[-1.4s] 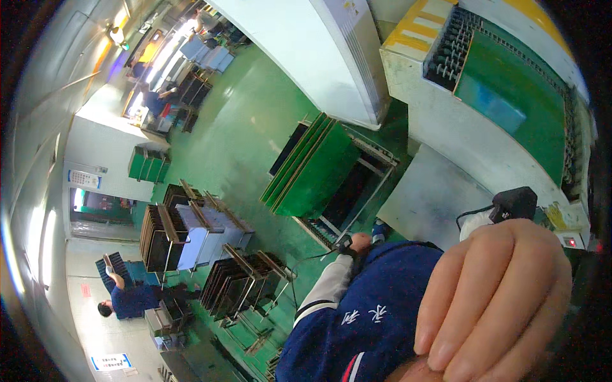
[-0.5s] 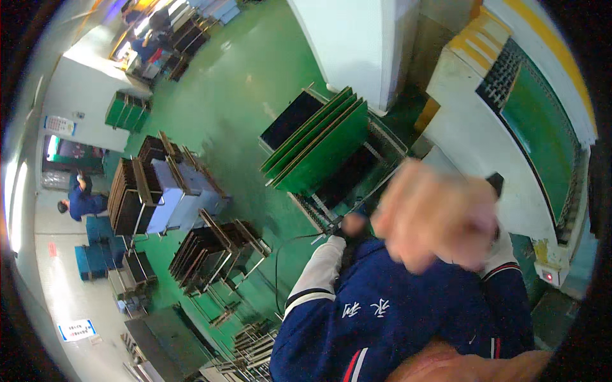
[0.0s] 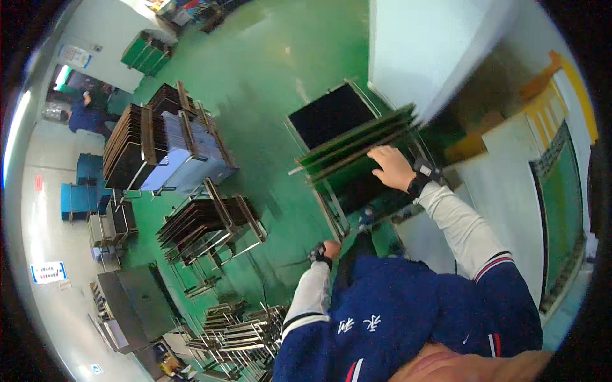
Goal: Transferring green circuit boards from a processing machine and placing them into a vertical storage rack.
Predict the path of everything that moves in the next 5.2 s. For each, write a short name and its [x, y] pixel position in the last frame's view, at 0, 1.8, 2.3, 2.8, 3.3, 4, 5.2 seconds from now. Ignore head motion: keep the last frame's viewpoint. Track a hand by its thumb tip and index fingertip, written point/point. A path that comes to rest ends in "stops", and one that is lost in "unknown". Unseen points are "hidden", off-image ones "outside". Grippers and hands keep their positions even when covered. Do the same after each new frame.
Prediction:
green circuit board: [363, 164] [369, 173] [370, 178] [373, 184] [375, 180] [374, 182] [367, 179]
left hand: [339, 250]/[336, 252] [331, 229]/[331, 233] [291, 147]/[289, 148] [334, 167]/[327, 166] [331, 162]/[330, 164] [332, 162]/[329, 165] [327, 168]/[324, 169]
right hand: [376, 171]/[372, 156] [377, 175]/[374, 171] [377, 181]/[376, 181] [375, 190]/[375, 187] [375, 190]/[371, 185] [375, 193]/[372, 188] [370, 183]/[368, 179]

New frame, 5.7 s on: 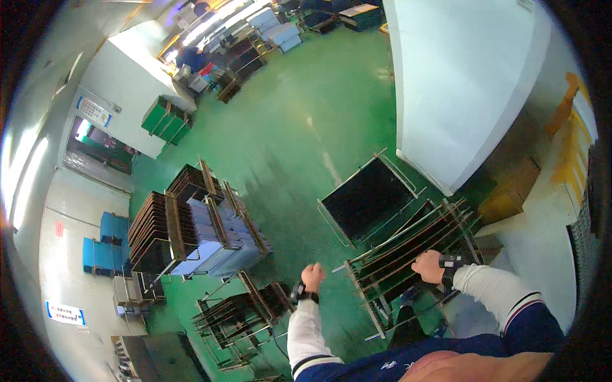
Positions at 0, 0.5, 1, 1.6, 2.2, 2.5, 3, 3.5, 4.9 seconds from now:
green circuit board: [417, 265] [456, 301] [521, 287] hidden hidden hidden hidden hidden hidden
left hand: [318, 264]/[321, 271] [367, 318]/[368, 323] [397, 314]/[396, 317] [432, 304]/[429, 307] [418, 308]/[415, 304] [408, 307]/[406, 303] [419, 309]/[415, 311] [420, 314]/[414, 311] [404, 323]/[401, 324]
right hand: [422, 272]/[420, 270] [466, 287]/[463, 284] [541, 313]/[541, 304] unknown

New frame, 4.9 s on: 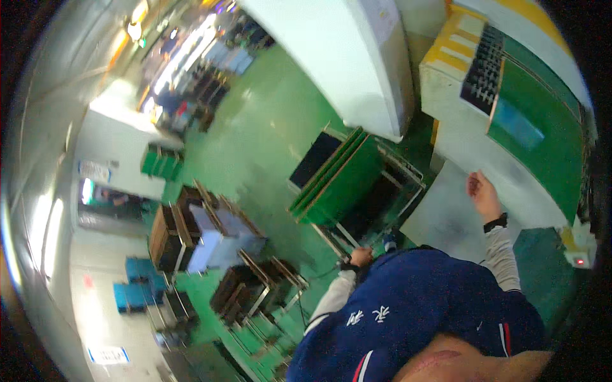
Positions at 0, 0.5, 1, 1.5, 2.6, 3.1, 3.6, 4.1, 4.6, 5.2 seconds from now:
green circuit board: [346, 184] [346, 184] [346, 184] [343, 194] [356, 195] [348, 192] [353, 192] [395, 168] [500, 185] [523, 216]
left hand: [371, 251]/[369, 254] [364, 254]/[363, 258] [360, 252]/[363, 258] [362, 252]/[365, 258] [364, 249]/[367, 253] [360, 251]/[364, 255] [360, 248]/[366, 251] [366, 254]/[363, 256] [382, 234]/[380, 238] [398, 227]/[395, 233]
right hand: [480, 173]/[473, 176] [386, 186]/[386, 190] [344, 193]/[335, 181] [341, 195]/[330, 187] [350, 195]/[346, 192] [346, 189]/[345, 187] [340, 178]/[342, 176] [439, 168]/[440, 161] [537, 249]/[535, 244] [519, 280]/[517, 271]

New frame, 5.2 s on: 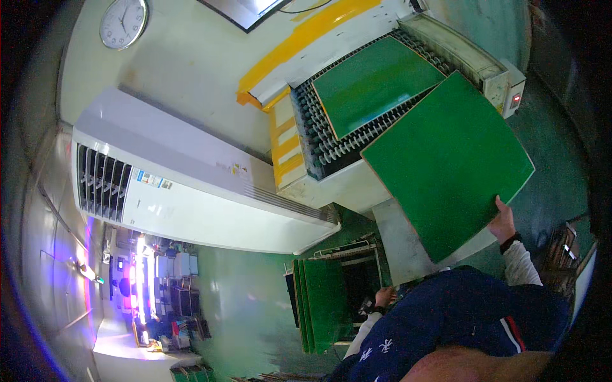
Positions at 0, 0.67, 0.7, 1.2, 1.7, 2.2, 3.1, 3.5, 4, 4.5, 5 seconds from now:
green circuit board: [449, 164] [417, 171] [417, 171] [427, 157] [427, 154] [420, 150] [415, 145] stops
right hand: [497, 197]/[488, 197] [455, 217]/[447, 222] [455, 216]/[448, 220] [458, 196]/[451, 200] [454, 191]/[447, 195] [449, 186]/[444, 191] [446, 181]/[442, 185] stops

